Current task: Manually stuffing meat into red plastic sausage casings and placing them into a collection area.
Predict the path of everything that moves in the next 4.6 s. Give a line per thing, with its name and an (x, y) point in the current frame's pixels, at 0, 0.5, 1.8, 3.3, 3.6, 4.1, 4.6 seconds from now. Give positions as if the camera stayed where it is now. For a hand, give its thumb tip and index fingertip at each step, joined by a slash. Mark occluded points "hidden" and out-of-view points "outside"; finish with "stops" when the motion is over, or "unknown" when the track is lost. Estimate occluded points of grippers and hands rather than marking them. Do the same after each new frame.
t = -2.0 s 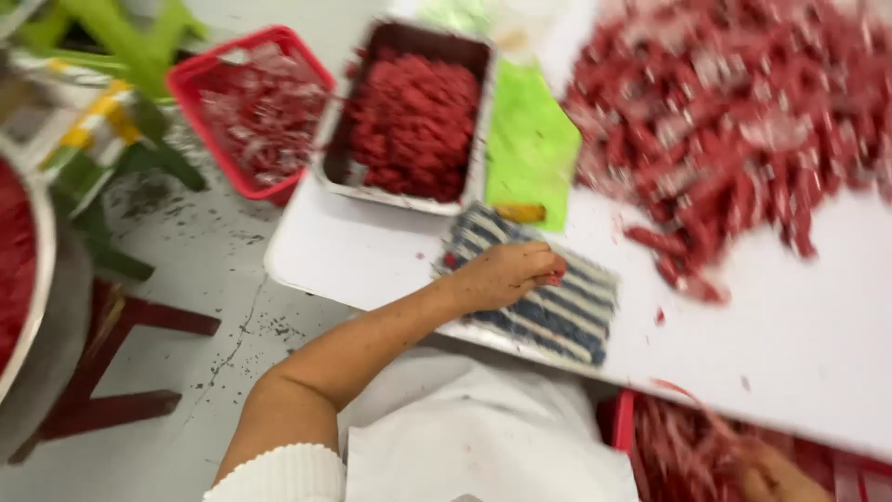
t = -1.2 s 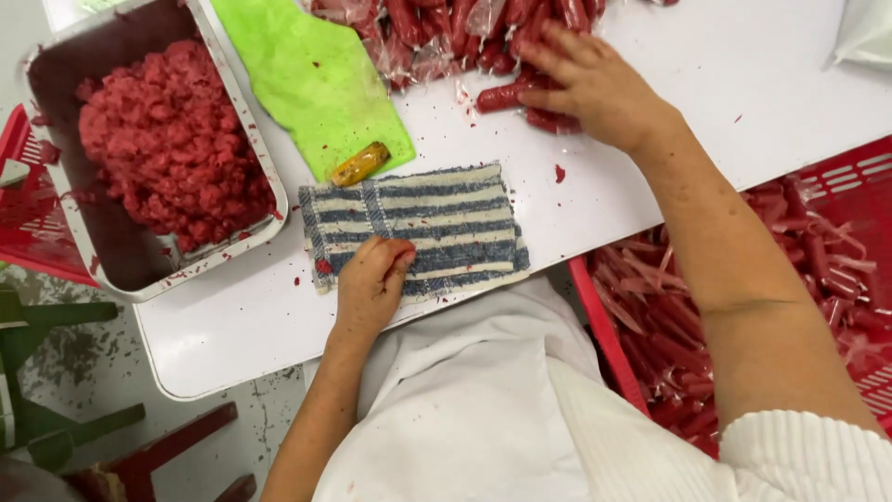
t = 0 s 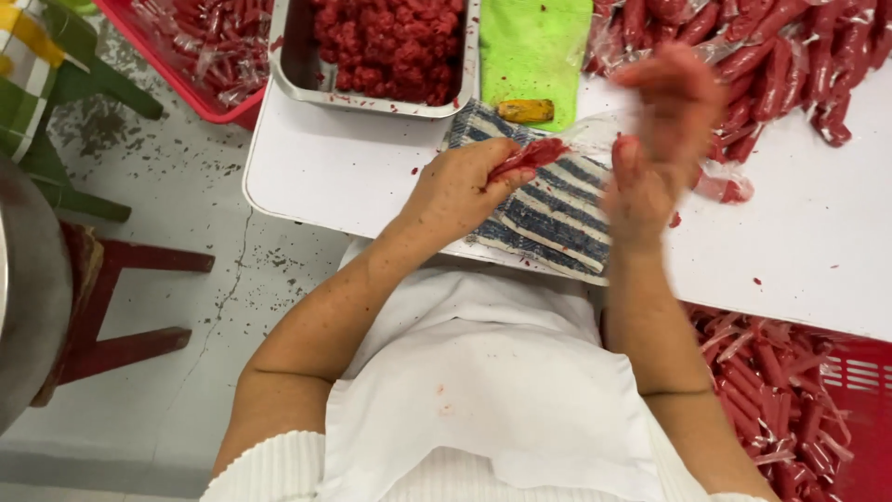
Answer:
red sausage in plastic casing: (527, 158) (479, 180) (253, 233) (523, 159) (523, 189) (519, 192) (535, 199)
left hand: (532, 174)/(509, 177) (487, 177)/(465, 195) (285, 237)/(275, 259) (537, 150)/(534, 132) (487, 243)/(495, 253) (551, 206)/(557, 221) (545, 191)/(540, 209)
right hand: (612, 138)/(628, 76) (491, 170)/(501, 171) outside (572, 165)/(556, 181) (494, 236)/(489, 230) (573, 186)/(572, 181) (564, 186)/(553, 203)

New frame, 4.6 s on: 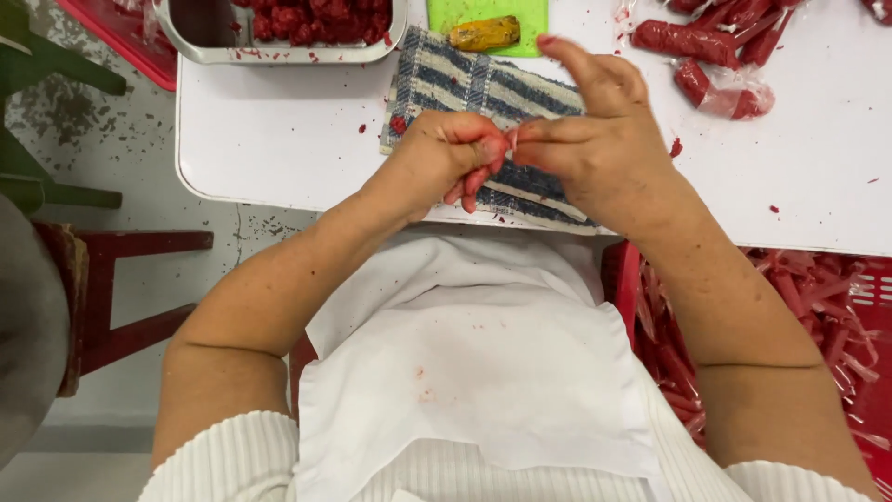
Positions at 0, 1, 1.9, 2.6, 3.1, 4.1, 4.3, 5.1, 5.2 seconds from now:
red sausage in plastic casing: (493, 151) (514, 125) hidden hidden hidden hidden hidden hidden hidden
red sausage in plastic casing: (722, 92) (722, 92) (722, 92) (726, 102) (452, 168) (413, 159) (360, 202) (206, 211) (243, 173)
left hand: (504, 140)/(500, 162) (497, 125)/(503, 108) (580, 197)/(608, 180) (531, 164)/(542, 157) (499, 161)/(501, 122) (459, 164)/(442, 158) (416, 220)/(385, 217) (197, 226)/(264, 242) (247, 142)/(305, 182)
right hand: (526, 131)/(515, 153) (488, 131)/(528, 78) (753, 162)/(758, 123) (871, 57)/(863, 70) (586, 17)/(537, 37) (459, 133)/(463, 141) (452, 143)/(478, 151) outside outside

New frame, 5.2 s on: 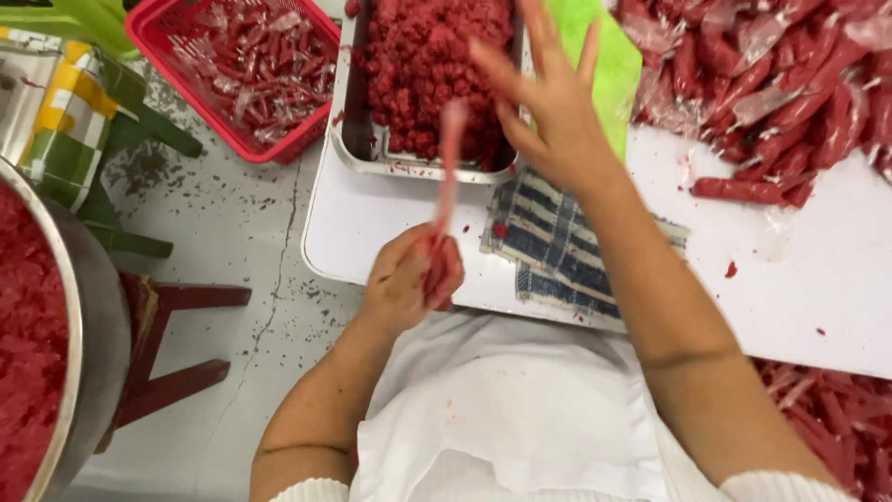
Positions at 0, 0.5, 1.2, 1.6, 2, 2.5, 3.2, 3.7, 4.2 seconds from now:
red sausage in plastic casing: (436, 268) (603, 194) (628, 247) (583, 318) (606, 225) (620, 273) (631, 267) (750, 362) hidden
red sausage in plastic casing: (737, 191) (737, 191) (737, 191) (737, 191) (737, 191) (737, 191) (737, 191) (737, 191) (755, 240)
left hand: (428, 241)/(454, 273) (624, 226)/(629, 147) (529, 209)/(559, 205) (563, 318)/(553, 315) (622, 257)/(621, 275) (618, 272)/(613, 276) (614, 258)/(624, 239) (673, 231)/(687, 240) (763, 244)/(744, 239)
right hand: (501, 97)/(474, 44) (602, 187)/(595, 200) (613, 247)/(612, 258) (600, 343)/(584, 343) (638, 234)/(641, 232) (633, 271)/(617, 281) (606, 259)/(643, 235) (718, 347)/(693, 339) (724, 309)/(748, 264)

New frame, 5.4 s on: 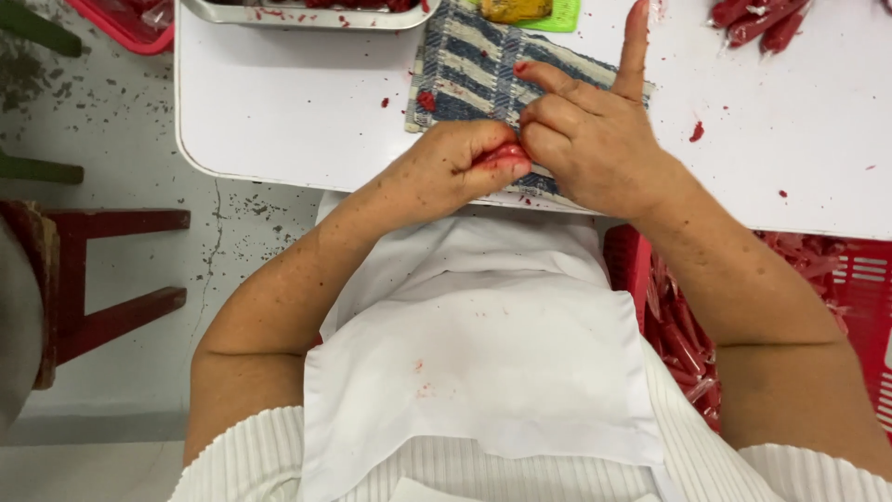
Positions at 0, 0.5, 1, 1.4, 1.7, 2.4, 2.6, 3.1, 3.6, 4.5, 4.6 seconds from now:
red sausage in plastic casing: (502, 158) (453, 157) (254, 246) (426, 148) (538, 58) (535, 118) (535, 129) (542, 178) (546, 57) (547, 122) (546, 115)
left hand: (523, 167)/(483, 176) (472, 172)/(444, 176) (278, 253)/(291, 238) (447, 101)/(458, 97) (530, 50)/(558, 28) (445, 87)/(498, 133) (491, 189)/(494, 208) (550, 147)/(563, 144) (558, 110)/(553, 135) (551, 172)/(531, 127) (547, 135)/(531, 82)
right hand: (534, 116)/(543, 139) (468, 126)/(496, 134) outside (453, 49)/(438, 80) (519, 67)/(505, 72) (519, 140)/(530, 149) (496, 184)/(490, 175) (591, 144)/(588, 131) (570, 94)/(568, 96) (552, 115)/(562, 98) (544, 113)/(572, 91)

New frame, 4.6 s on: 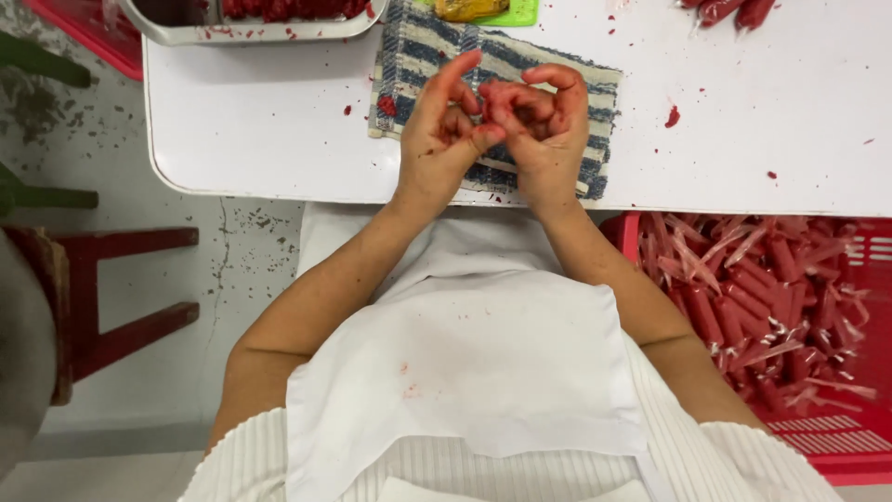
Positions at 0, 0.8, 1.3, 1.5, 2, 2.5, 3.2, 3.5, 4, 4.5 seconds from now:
red sausage in plastic casing: hidden hidden outside (637, 34) (525, 112) (482, 136) (431, 153) (390, 157) (262, 272) (410, 112)
left hand: (502, 132)/(482, 79) (602, 152)/(656, 123) (544, 141)/(561, 134) (594, 87)/(590, 24) (543, 143)/(525, 115) (495, 143)/(468, 152) (451, 161)/(407, 171) (391, 186)/(391, 167) (261, 268)/(279, 275) (396, 135)/(374, 80)
right hand: (496, 110)/(521, 85) (781, 272)/(784, 265) outside (645, 43)/outside (640, 14)/(609, 1) (522, 105)/(521, 103) (468, 135)/(480, 89) (411, 111)/(434, 109) outside (436, 80)/(441, 114)

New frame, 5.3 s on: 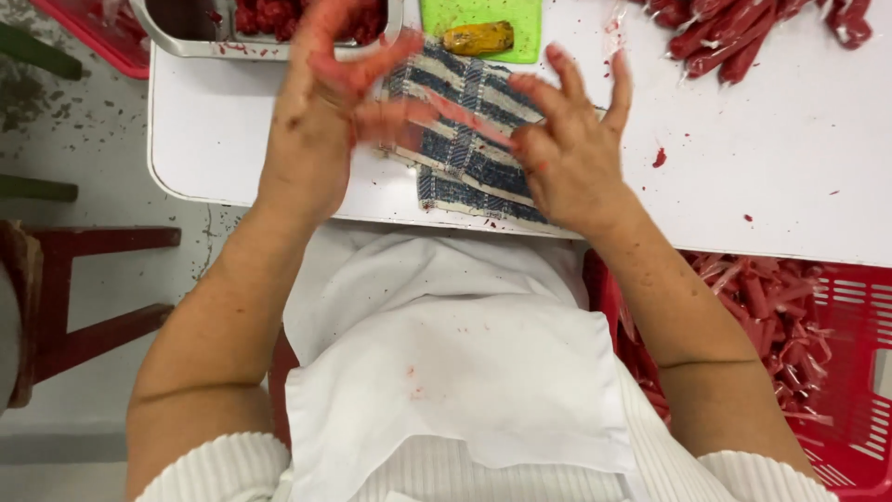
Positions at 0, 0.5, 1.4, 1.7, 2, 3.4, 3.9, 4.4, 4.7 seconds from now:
red sausage in plastic casing: (521, 146) (492, 247) (493, 163) (500, 161) (499, 144) hidden hidden hidden hidden
red sausage in plastic casing: hidden hidden hidden hidden hidden hidden (643, 95) (533, 153) (517, 165)
left hand: (344, 75)/(403, 54) (474, 224)/(476, 227) (512, 189)/(495, 151) (522, 179)/(481, 153) (493, 172)/(480, 120) (566, 199)/(572, 197) (579, 145)/(579, 86) (540, 172)/(544, 153) (525, 178)/(516, 171)
right hand: (509, 136)/(507, 146) (521, 253)/(505, 253) (510, 158)/(504, 172) (510, 165)/(496, 146) (504, 137)/(529, 117) unknown

